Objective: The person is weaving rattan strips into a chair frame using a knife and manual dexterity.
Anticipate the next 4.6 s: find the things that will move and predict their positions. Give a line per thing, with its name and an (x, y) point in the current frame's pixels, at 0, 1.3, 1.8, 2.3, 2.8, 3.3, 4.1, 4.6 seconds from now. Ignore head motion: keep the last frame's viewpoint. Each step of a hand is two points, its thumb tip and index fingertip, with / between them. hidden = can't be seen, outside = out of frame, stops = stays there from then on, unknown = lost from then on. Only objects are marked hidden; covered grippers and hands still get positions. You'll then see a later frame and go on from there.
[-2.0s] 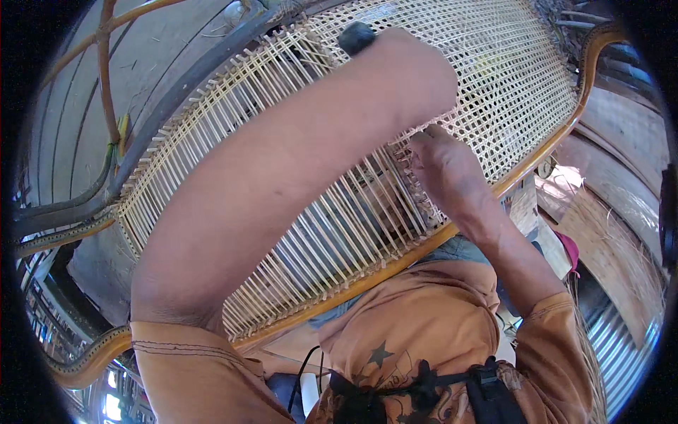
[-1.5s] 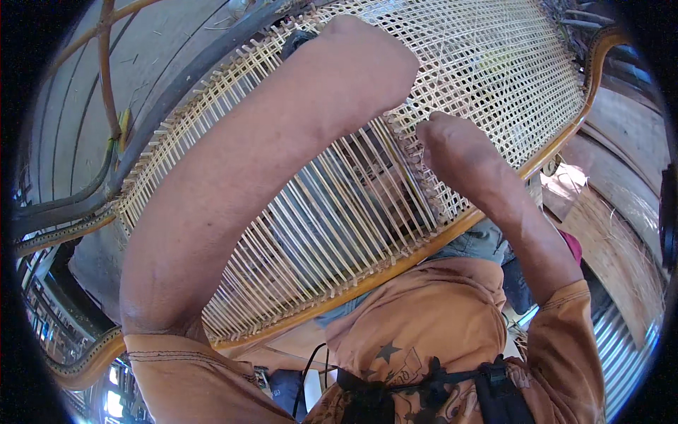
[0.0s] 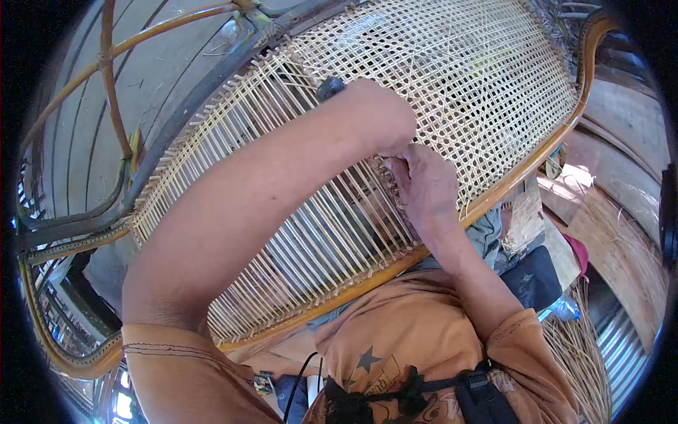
knife with black wrapped handle: (335, 91) (348, 143) (344, 151) (344, 151) (352, 167) (321, 186) (345, 222) (368, 229)
left hand: (375, 144)/(376, 140) (373, 156)/(356, 145) (360, 156)/(344, 154) (356, 154)/(351, 139) (351, 173)/(362, 155) (343, 182)/(333, 167) (364, 221)/(360, 213) (367, 220)/(373, 215)
right hand: (398, 164)/(401, 156) (492, 174)/(496, 175) (481, 172)/(486, 172) (482, 173)/(489, 173) (483, 174)/(489, 174) (486, 173)/(490, 169) (388, 176)/(373, 159) (402, 234)/(399, 216)

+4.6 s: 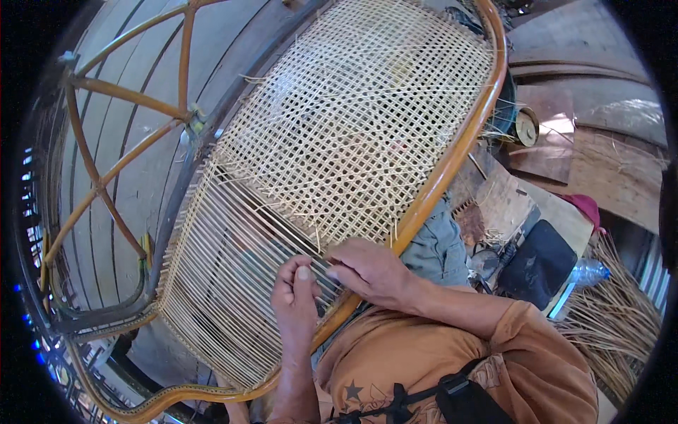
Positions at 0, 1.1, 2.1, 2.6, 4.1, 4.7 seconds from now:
knife with black wrapped handle: (309, 276) (401, 271) (354, 243) (321, 232) (431, 256) (433, 260)
left hand: (304, 269)/(312, 263) (289, 214)/(283, 212) (274, 235)/(275, 226) (280, 240)/(281, 231) (396, 210)/(390, 204) (398, 208)/(398, 201)
right hand: (333, 273)/(328, 258) (387, 256)/(390, 275) (352, 260)/(344, 227) (345, 250)/(321, 220) (428, 232)/(417, 246) (432, 234)/(419, 247)

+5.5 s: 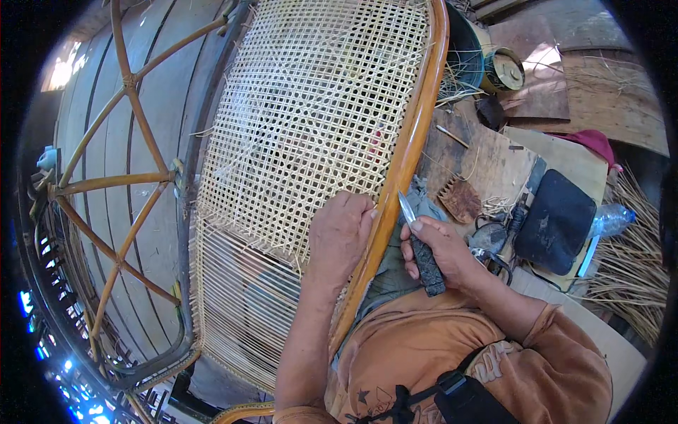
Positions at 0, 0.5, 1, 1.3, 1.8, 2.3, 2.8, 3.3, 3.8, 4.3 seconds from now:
knife with black wrapped handle: (422, 249) (391, 270) (390, 262) (394, 254) (394, 259) (377, 246) (373, 243) (384, 259) (322, 210) (366, 167)
left hand: (371, 215)/(366, 208) (299, 243)/(285, 239) (282, 250)/(274, 246) (284, 244)/(276, 242) (288, 242)/(278, 241) (286, 246)/(279, 244) (282, 248)/(279, 247) (281, 255)/(278, 254) (286, 248)/(279, 246) (281, 248)/(276, 248)
right hand: (415, 223)/(406, 238) (372, 250)/(372, 266) (370, 239)/(369, 254) (371, 235)/(376, 252) (374, 240)/(375, 253) (372, 246)/(377, 255) (367, 251)/(375, 257) (382, 259)/(388, 268) (325, 219)/(335, 210) (365, 184)/(372, 176)

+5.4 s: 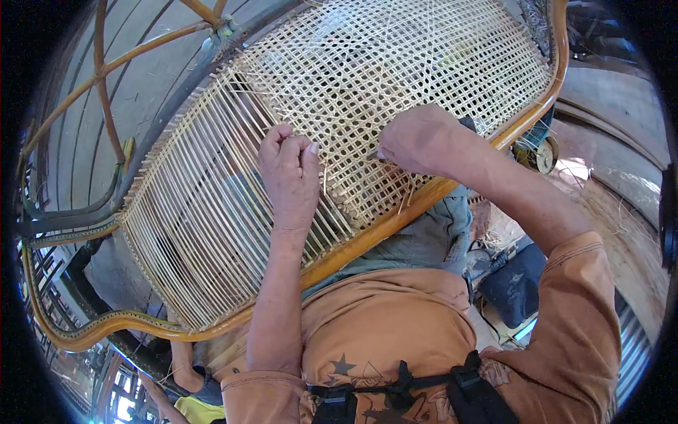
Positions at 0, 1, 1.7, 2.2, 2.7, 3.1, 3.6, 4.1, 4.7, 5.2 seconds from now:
knife with black wrapped handle: (464, 124) (450, 96) (432, 82) (415, 132) (432, 147) (394, 123) (316, 131) (319, 132) (331, 91) (407, 174)
left hand: (312, 149)/(306, 148) (313, 150)/(307, 146) (312, 149)/(306, 147) (311, 146)/(302, 146) (307, 144)/(298, 143) (311, 149)/(307, 144) (305, 143)/(299, 137) (303, 142)/(299, 140) (305, 141)/(299, 137) (325, 189)/(318, 168)
right hand: (388, 153)/(404, 150) (377, 152)/(397, 142) (365, 163)/(394, 141) (412, 150)/(430, 137) (424, 173)/(436, 148) (388, 141)/(397, 130) (327, 137)/(326, 124) (318, 141)/(324, 121) (333, 108)/(347, 102) (395, 143)/(389, 156)

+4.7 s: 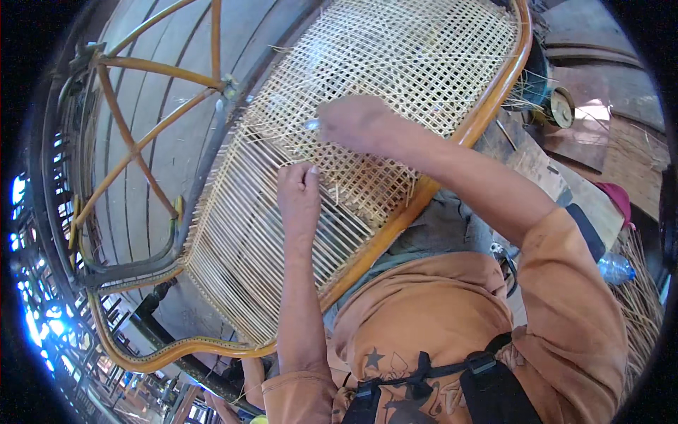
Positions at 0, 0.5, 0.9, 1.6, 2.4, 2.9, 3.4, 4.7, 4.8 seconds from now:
knife with black wrapped handle: (320, 123) (397, 173) (265, 227) (270, 190) (270, 156) (288, 150) (257, 139) (265, 124) (262, 125)
left hand: (315, 169)/(310, 167) (335, 204)/(328, 188) (278, 226)/(274, 216) (277, 193)/(275, 184) (275, 163)/(273, 155) (286, 156)/(283, 154) (293, 160)/(292, 163) (305, 157)/(299, 151) (303, 155)/(298, 149)
right hand: (326, 137)/(338, 126) (376, 150)/(378, 162) (330, 157)/(331, 150) (333, 169)/(329, 161) (339, 174)/(337, 169) (342, 175)/(330, 169) (344, 181)/(341, 176) stops

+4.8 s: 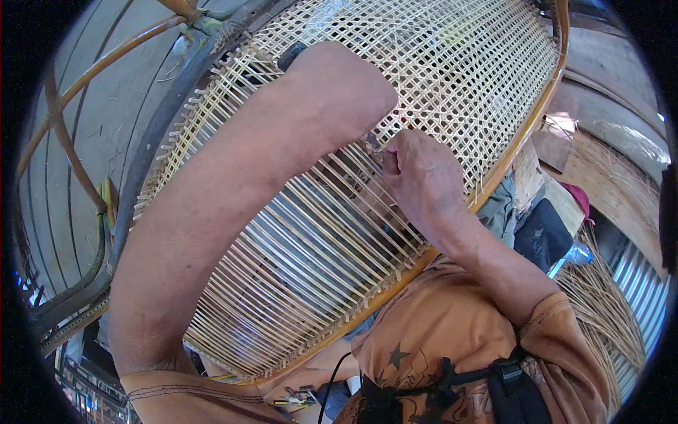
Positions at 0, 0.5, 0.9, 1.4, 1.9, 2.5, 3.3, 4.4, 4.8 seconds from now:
knife with black wrapped handle: (297, 59) (322, 139) (319, 167) (317, 169) (328, 167) (323, 164) (350, 169) (337, 167) (335, 168)
left hand: (360, 119)/(351, 109) (324, 143)/(302, 144) (324, 174)/(307, 169) (323, 175)/(305, 174) (333, 172)/(311, 176) (326, 174)/(303, 188) (355, 180)/(332, 197) (344, 174)/(322, 182) (340, 176)/(321, 183)
right hand: (396, 159)/(398, 157) (397, 153)/(398, 151) (390, 159)/(393, 156) (398, 169)/(400, 159) (388, 148)/(395, 144) (388, 131)/(383, 124) (368, 134)/(363, 131) (370, 142)/(366, 137) (375, 144)/(370, 139)

